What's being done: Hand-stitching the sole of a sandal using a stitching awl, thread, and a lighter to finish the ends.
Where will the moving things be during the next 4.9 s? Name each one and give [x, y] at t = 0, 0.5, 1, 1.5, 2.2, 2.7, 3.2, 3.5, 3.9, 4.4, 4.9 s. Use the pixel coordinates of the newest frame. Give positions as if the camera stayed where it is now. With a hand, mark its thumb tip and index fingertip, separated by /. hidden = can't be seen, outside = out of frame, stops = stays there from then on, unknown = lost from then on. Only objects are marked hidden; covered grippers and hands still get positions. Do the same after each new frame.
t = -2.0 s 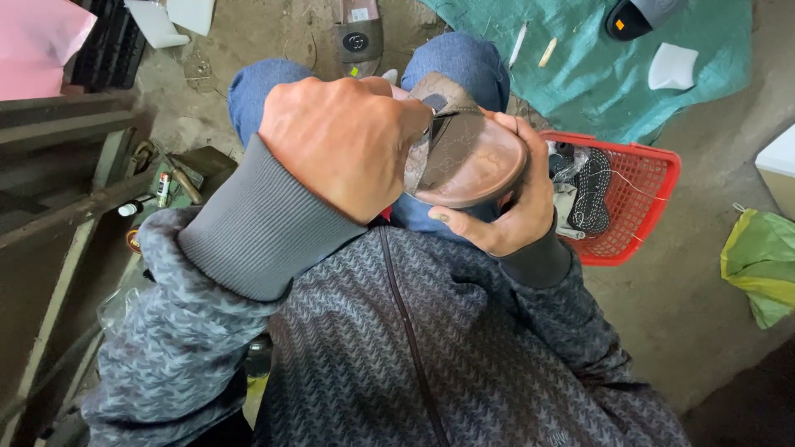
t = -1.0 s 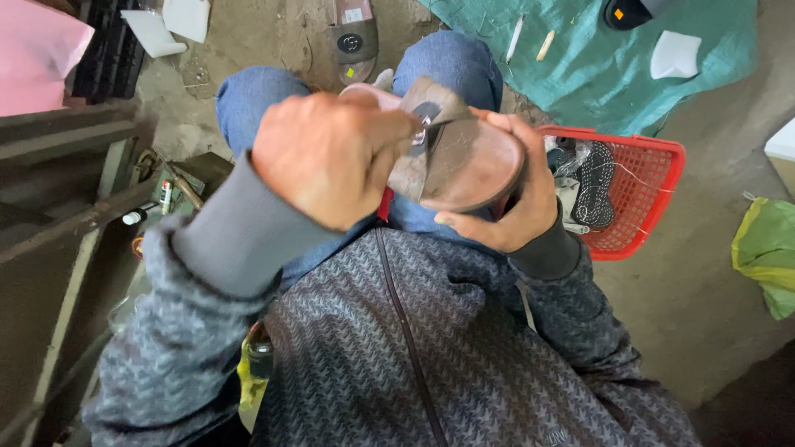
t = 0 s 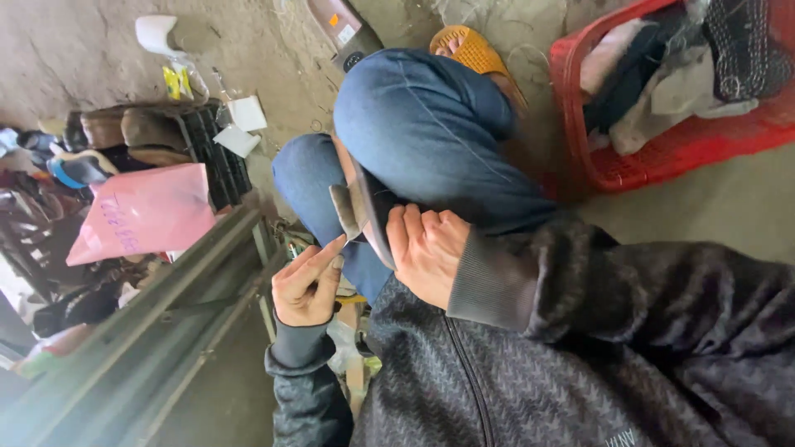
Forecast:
brown slide sandal: [360, 205] [364, 203] [353, 207] [348, 227] [350, 229] [328, 242] [337, 223] [296, 228] stops
stitching awl: [342, 243] [351, 229] [348, 235] [312, 256] [318, 260] [315, 274] [305, 311] [298, 306] [299, 306] [301, 317] [305, 314]
thin stitching thread: hidden hidden hidden [454, 173] [338, 239] [332, 242] [325, 252] [322, 256] [320, 262] [301, 279] [315, 282]
left hand: [340, 260]/[347, 239] [350, 242]/[358, 221] [354, 239]/[358, 220] [316, 260]/[320, 252] [331, 259]/[327, 254] [337, 266]/[318, 288] [330, 306]/[311, 332] [318, 293]/[310, 315] [312, 308]/[316, 311] [310, 317]/[320, 316] [314, 296]/[319, 292]
right hand: [401, 249]/[394, 202] [405, 236]/[403, 198] [389, 248]/[390, 213] [454, 118]/[463, 131] [366, 236]/[348, 247] [348, 235]/[312, 218] [360, 219]/[338, 212] [340, 233]/[307, 217] [303, 305]/[304, 289] [292, 290]/[309, 285] [317, 293]/[323, 288]

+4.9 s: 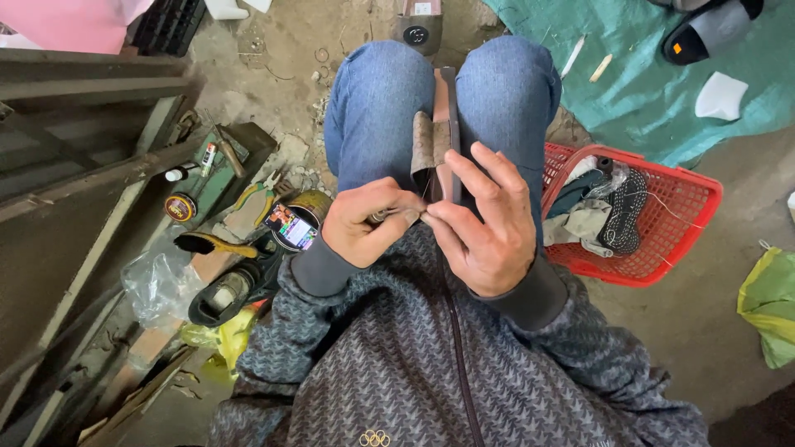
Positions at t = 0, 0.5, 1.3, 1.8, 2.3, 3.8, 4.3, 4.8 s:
brown slide sandal: [437, 134] [436, 137] [437, 140] [442, 138] [468, 140] [428, 137] stops
stitching awl: [383, 215] [394, 200] [425, 196] [427, 174] [460, 152] [373, 186] [372, 181] [394, 183]
thin stitching thread: [426, 192] hidden hidden hidden hidden [394, 161] [405, 159] hidden
left hand: [407, 204]/[422, 204] [407, 186]/[392, 211] [415, 169]/[415, 174] [413, 158]/[426, 145] [449, 133]/[449, 133] [371, 185]/[376, 171] [387, 163]/[370, 181] [394, 176]/[392, 170]
right hand: [424, 204]/[432, 203] [426, 208]/[432, 158] [421, 203]/[451, 147] [424, 206]/[471, 126] [442, 203]/[502, 117] [424, 205]/[434, 145] [426, 206]/[444, 140] [422, 203]/[438, 145]

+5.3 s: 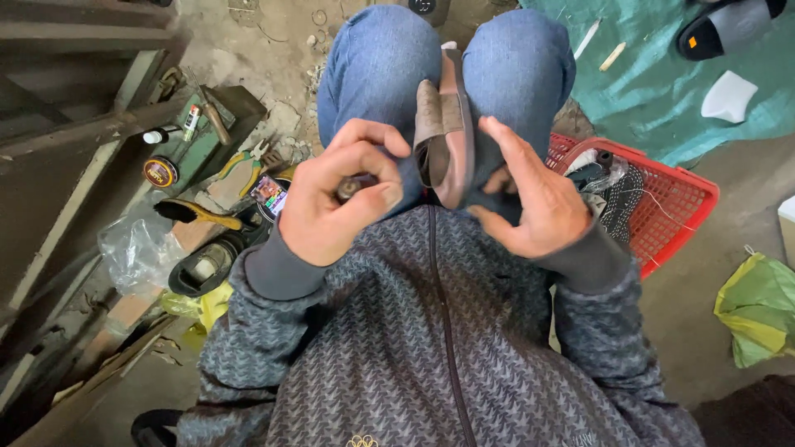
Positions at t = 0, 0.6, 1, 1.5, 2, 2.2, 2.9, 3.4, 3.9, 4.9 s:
brown slide sandal: [445, 130] [445, 130] [445, 130] [453, 135] [493, 142] [495, 142] [498, 144] [502, 148] [472, 156] [469, 166]
stitching awl: [352, 187] [355, 200] [356, 210] [372, 193] [447, 163] [479, 176] [494, 161] [463, 193] [450, 177] [413, 176]
left hand: [393, 197]/[393, 197] [395, 201]/[400, 202] [403, 213]/[408, 209] [417, 186]/[421, 176] [407, 203]/[430, 162] [439, 204]/[471, 175] [450, 201]/[485, 161] [458, 212]/[493, 173] [408, 189]/[448, 184] [413, 186]/[426, 169]
right hand: [486, 213]/[495, 123] [661, 249]/[657, 251] [460, 211]/[503, 120] [484, 199]/[506, 208] [568, 189]/[521, 209] [563, 189]/[521, 222] [542, 204]/[514, 236] [534, 201]/[514, 178] [444, 206]/[480, 173] [422, 227]/[478, 175]

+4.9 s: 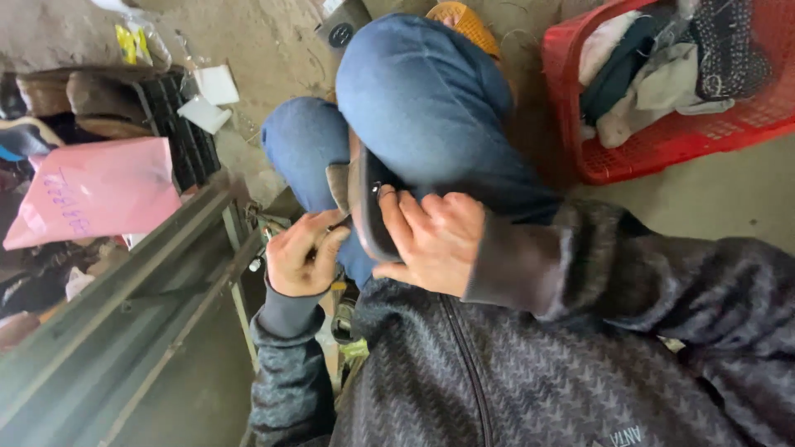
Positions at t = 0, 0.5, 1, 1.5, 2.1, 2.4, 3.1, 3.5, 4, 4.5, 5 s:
brown slide sandal: [361, 192] [353, 193] [357, 191] [364, 172] [354, 179] [352, 180] [360, 174] [360, 174] [358, 174] [356, 193] [367, 197]
stitching awl: [338, 223] [307, 236] [341, 224] [338, 248] [342, 209] [343, 202] [373, 240] [352, 207] [348, 203] [339, 225] [348, 219]
left hand: [345, 230]/[345, 210] [317, 231]/[316, 220] [361, 226]/[336, 244] [326, 272]/[342, 250] [339, 254]/[331, 213] [337, 252]/[335, 211] [358, 294]/[360, 250] [346, 258]/[340, 210] [343, 249]/[338, 202] [321, 253]/[333, 227] [338, 231]/[358, 215]
right hand: [369, 260]/[383, 186] [382, 196]/[394, 201] [375, 235]/[382, 188] [389, 221]/[392, 185] [399, 198]/[382, 168] [395, 200]/[380, 170] [405, 196]/[391, 178] [402, 194]/[387, 171] [402, 198]/[388, 173] [392, 228]/[387, 189] [388, 238]/[396, 193]

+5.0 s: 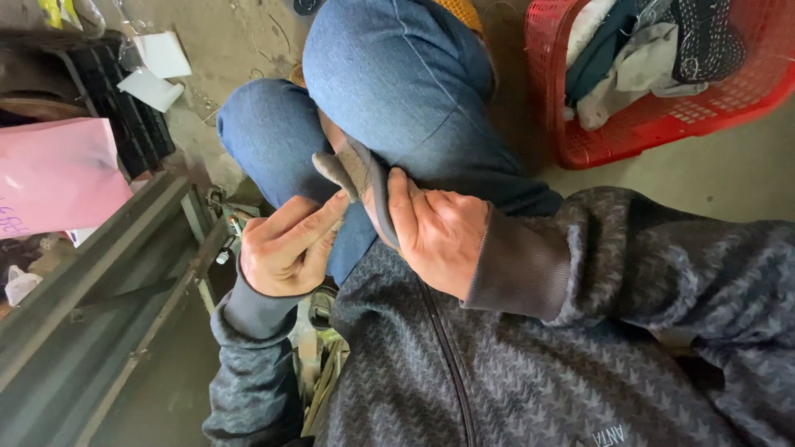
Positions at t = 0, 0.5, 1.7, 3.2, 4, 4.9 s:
brown slide sandal: [360, 178] [339, 196] [319, 208] [291, 203] stops
stitching awl: [342, 201] [303, 225] [308, 235] [290, 254] [291, 254] [308, 262]
thin stitching thread: hidden [345, 192] [336, 203] [307, 215] [305, 223] [331, 225]
left hand: [330, 214]/[352, 197] [302, 229]/[302, 217] [328, 227]/[295, 262] [312, 252]/[294, 262] [302, 250]/[295, 261] [313, 246]/[294, 240]
right hand: [384, 222]/[392, 172] [366, 200]/[359, 183] [360, 202]/[325, 166] [352, 216]/[350, 214] [341, 213]/[355, 210] [367, 253]/[364, 248]

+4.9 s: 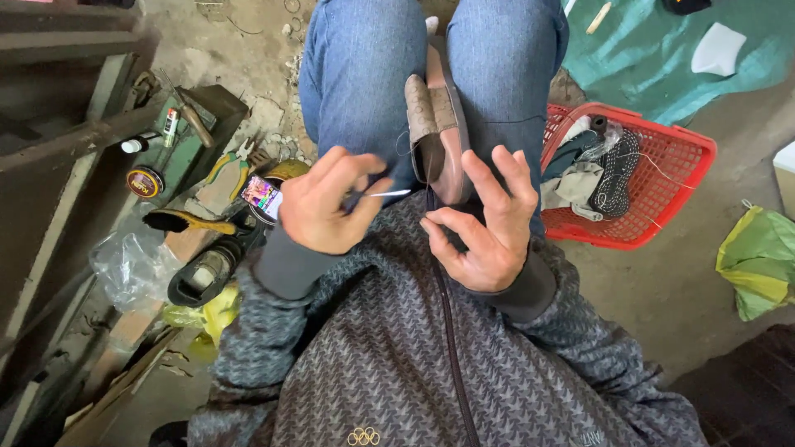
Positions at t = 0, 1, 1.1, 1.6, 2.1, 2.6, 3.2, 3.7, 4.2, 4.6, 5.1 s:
brown slide sandal: [437, 127] [437, 127] [437, 127] [437, 127] [453, 121] [484, 129] [478, 128] [480, 130] [481, 127] [488, 127] [498, 131]
stitching awl: [370, 195] [386, 190] [353, 198] [365, 221] [409, 225] [441, 208] [477, 231] [414, 152] [497, 159] [509, 153] [493, 158]
thin stitching thread: [416, 174] [425, 177] [430, 178] [488, 164] [468, 179] [559, 144] [507, 194] hidden hidden hidden hidden
left hand: [380, 183]/[378, 166] [417, 190]/[427, 185] [394, 188]/[405, 182] [418, 208]/[428, 203] [457, 224]/[465, 212] [496, 218]/[506, 205] [480, 223]/[509, 203] [425, 158]/[440, 106] [456, 195]/[495, 158] [465, 195]/[504, 154] [441, 198]/[487, 158]
right hand: [425, 218]/[432, 212] [410, 232]/[423, 223] [483, 197]/[477, 185] [547, 142]/[522, 154] [542, 154]/[559, 109] [663, 130]/[633, 167] [510, 219]/[559, 199] [566, 170]/[539, 206] [553, 175]/[531, 211] [549, 179]/[548, 216] [513, 183]/[525, 162]

